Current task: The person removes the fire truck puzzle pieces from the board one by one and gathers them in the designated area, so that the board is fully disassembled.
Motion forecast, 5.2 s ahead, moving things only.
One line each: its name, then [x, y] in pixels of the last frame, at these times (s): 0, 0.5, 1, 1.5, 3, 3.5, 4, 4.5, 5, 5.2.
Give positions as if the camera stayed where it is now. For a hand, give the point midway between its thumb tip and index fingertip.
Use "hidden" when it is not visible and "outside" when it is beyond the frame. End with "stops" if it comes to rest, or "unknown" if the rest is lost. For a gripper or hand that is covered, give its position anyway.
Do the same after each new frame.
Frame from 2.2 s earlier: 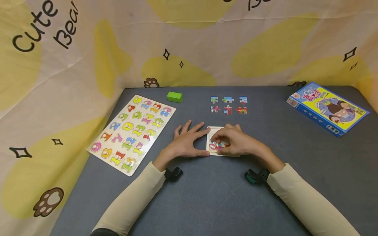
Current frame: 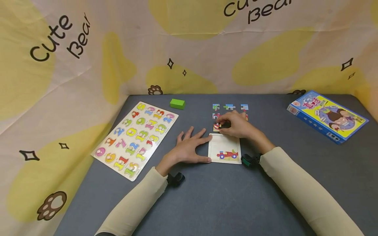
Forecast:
right hand: [216, 128] [218, 127] [217, 127] [217, 127] [222, 151] [224, 154] stops

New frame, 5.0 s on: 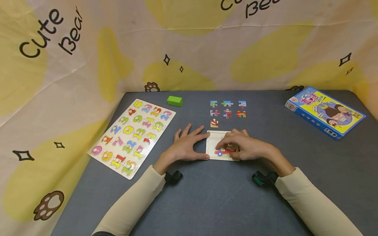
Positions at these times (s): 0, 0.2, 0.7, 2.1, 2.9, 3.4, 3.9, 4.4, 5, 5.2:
red puzzle piece with blue wheel: [221, 153] [222, 152] [222, 152] [222, 150] [225, 141] [228, 134] [228, 127] stops
right hand: [222, 152] [222, 152] [221, 154] [220, 151] [224, 142] [227, 135] [227, 127] [225, 125] stops

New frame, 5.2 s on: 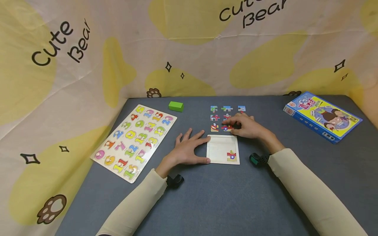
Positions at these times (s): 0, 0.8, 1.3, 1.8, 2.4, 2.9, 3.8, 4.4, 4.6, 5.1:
right hand: [225, 128] [226, 143] [226, 153] [227, 157] stops

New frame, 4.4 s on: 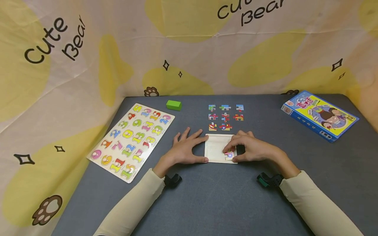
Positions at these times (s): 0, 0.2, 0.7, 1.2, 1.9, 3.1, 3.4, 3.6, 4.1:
red and yellow corner puzzle piece with wheel: [229, 155] [229, 155] [229, 155] [229, 155] [231, 149] [242, 133] [241, 130] [240, 129] hidden
right hand: [226, 157] [226, 157] [227, 158] [226, 157] [228, 151] [239, 134] [239, 131] [238, 130] unknown

